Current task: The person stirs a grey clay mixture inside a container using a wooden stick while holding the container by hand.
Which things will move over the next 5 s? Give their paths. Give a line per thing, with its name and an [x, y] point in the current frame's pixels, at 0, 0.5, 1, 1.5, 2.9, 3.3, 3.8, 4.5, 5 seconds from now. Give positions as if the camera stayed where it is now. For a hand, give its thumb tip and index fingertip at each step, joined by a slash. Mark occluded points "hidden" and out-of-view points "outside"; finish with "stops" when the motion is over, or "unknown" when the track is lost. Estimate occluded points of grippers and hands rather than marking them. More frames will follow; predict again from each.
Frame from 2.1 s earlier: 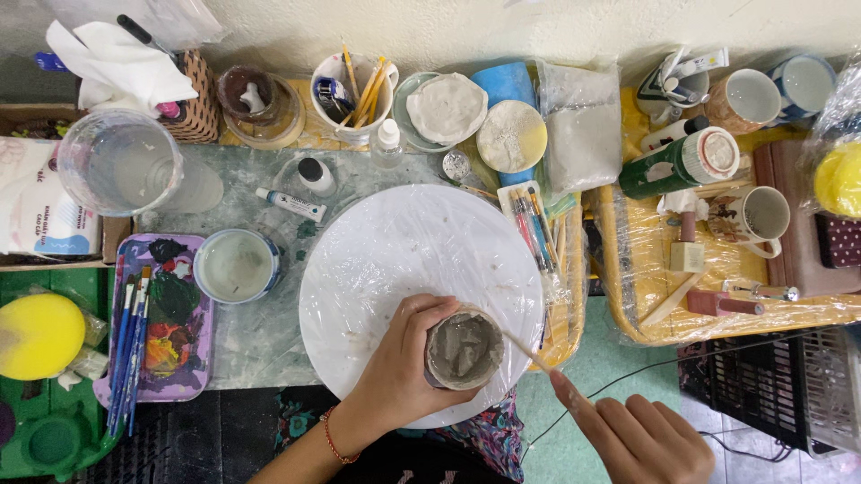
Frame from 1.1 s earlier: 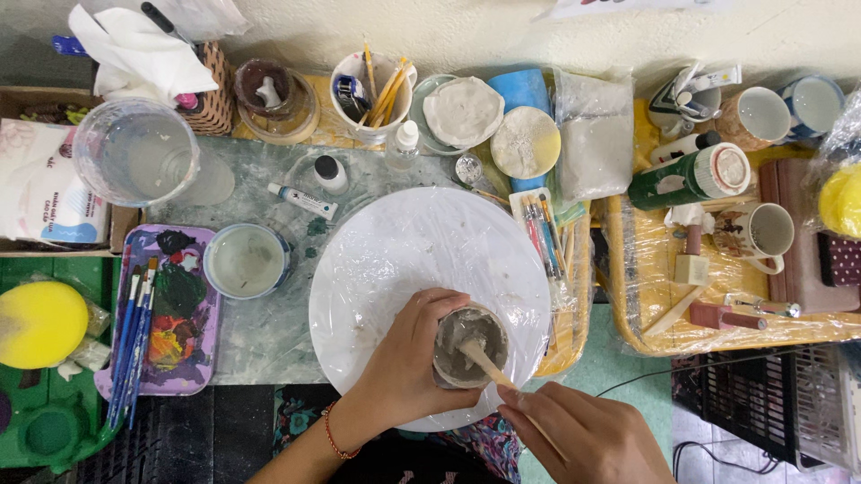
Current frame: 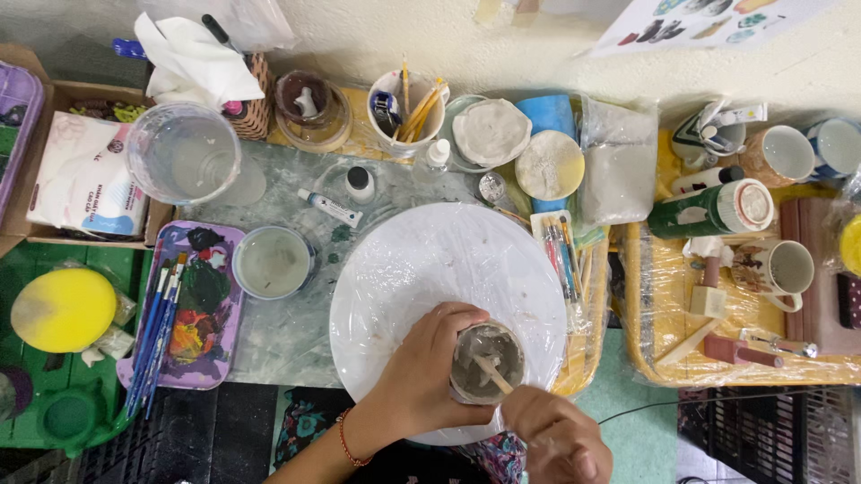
wooden stirring stick: [499, 380] [490, 379] [483, 382] [488, 380] [484, 372] [492, 385] [486, 364] stops
right hand: [598, 447]/[538, 449] [567, 450]/[553, 460] [480, 430]/[525, 465] [472, 452]/[523, 465] [469, 435]/[516, 449] [495, 440]/[530, 449] [536, 448]/[517, 450] [498, 435]/[517, 453] [555, 421]/[534, 441]

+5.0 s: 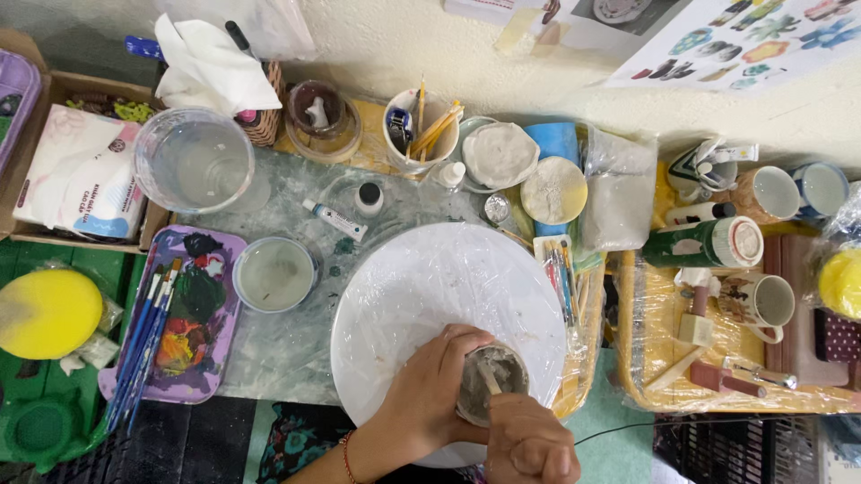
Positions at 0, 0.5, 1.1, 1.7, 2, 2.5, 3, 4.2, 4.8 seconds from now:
wooden stirring stick: [491, 382] [496, 408] [488, 404] [503, 410] [497, 406] [495, 402] [478, 383] [500, 397] [506, 410]
right hand: [560, 444]/[535, 463] outside [479, 476]/outside outside [489, 466]/outside [546, 472]/[542, 480] [533, 446]/[511, 461] [582, 468]/[559, 478] [586, 476]/outside

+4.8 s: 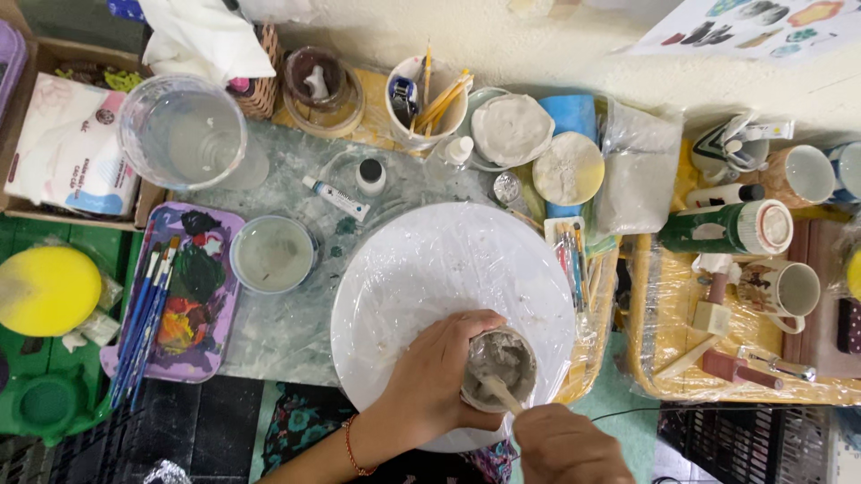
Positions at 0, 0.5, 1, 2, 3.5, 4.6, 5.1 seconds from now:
wooden stirring stick: [507, 398] [493, 380] [514, 403] [494, 378] [524, 382] [519, 389] [518, 379]
right hand: [588, 470]/[582, 479] [578, 425]/[556, 440] [542, 480]/[587, 476] [576, 432]/[545, 444] [542, 418]/[562, 453] [609, 448]/[584, 459] [618, 447]/[576, 455]

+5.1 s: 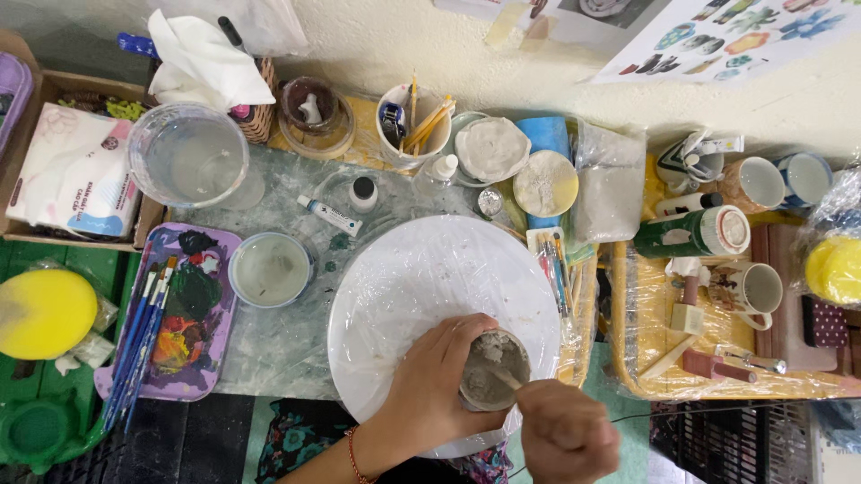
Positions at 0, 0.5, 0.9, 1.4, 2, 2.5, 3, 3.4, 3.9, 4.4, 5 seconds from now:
wooden stirring stick: [511, 382] [500, 384] [505, 377] [504, 380] [520, 354] [503, 388] [502, 386] [510, 372] [506, 369] [505, 362] [504, 358]
right hand: [607, 438]/[570, 452] [581, 448]/[561, 454] [499, 453]/[542, 453] [476, 450]/[514, 457] [639, 399]/[590, 421] [522, 477]/[545, 474] [591, 462]/[561, 466] [602, 460]/[565, 461] [594, 400]/[570, 418] [597, 399]/[570, 413] [579, 409]/[560, 416]

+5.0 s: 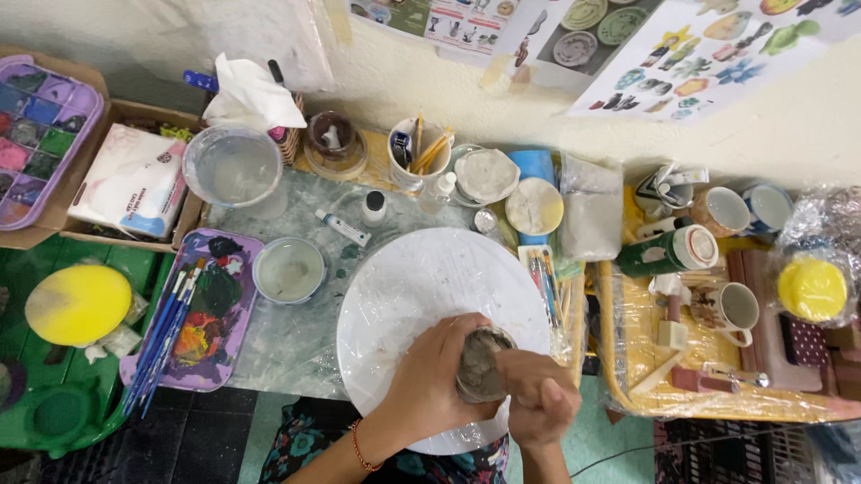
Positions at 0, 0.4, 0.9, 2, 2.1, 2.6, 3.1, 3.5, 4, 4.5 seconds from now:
wooden stirring stick: [492, 347] [504, 367] [504, 356] [497, 349] [513, 359] [509, 395] [506, 389] [512, 351] [523, 352] [518, 360]
right hand: [557, 388]/[544, 404] [584, 415]/[567, 426] [583, 397]/[574, 410] [559, 405]/[540, 419] [591, 405]/[562, 420] [502, 459]/[521, 455] [493, 466]/[526, 459] [583, 394]/[543, 424] [635, 346]/[587, 379] [643, 362]/[599, 396]

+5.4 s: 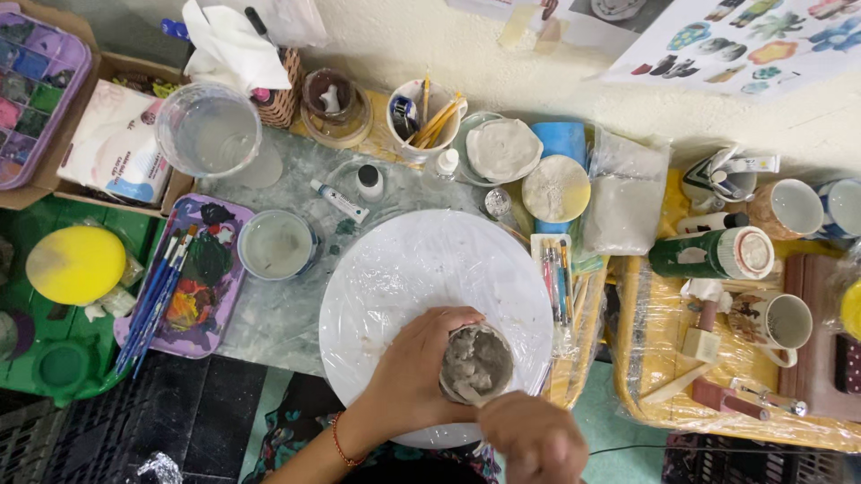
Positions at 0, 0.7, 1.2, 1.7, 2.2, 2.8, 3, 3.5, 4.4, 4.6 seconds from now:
wooden stirring stick: [475, 398] [465, 389] [498, 387] [501, 382] [491, 374] [498, 362] [496, 359] [507, 354] [476, 349] [494, 360]
left hand: [486, 411]/[474, 322] [494, 387]/[473, 314] [490, 407]/[477, 315] [469, 416]/[469, 294] [481, 413]/[470, 297] [480, 418]/[474, 302] [480, 416]/[474, 308] [472, 416]/[471, 312] [470, 419]/[461, 309] [472, 417]/[464, 310]
right hand: [555, 445]/[541, 459] outside/[456, 479] [517, 472]/outside [572, 479]/outside [514, 475]/[522, 474] [499, 465]/[516, 463] [533, 452]/[512, 440] [572, 344]/[556, 384] [565, 294]/[546, 330] [598, 323]/[574, 358]

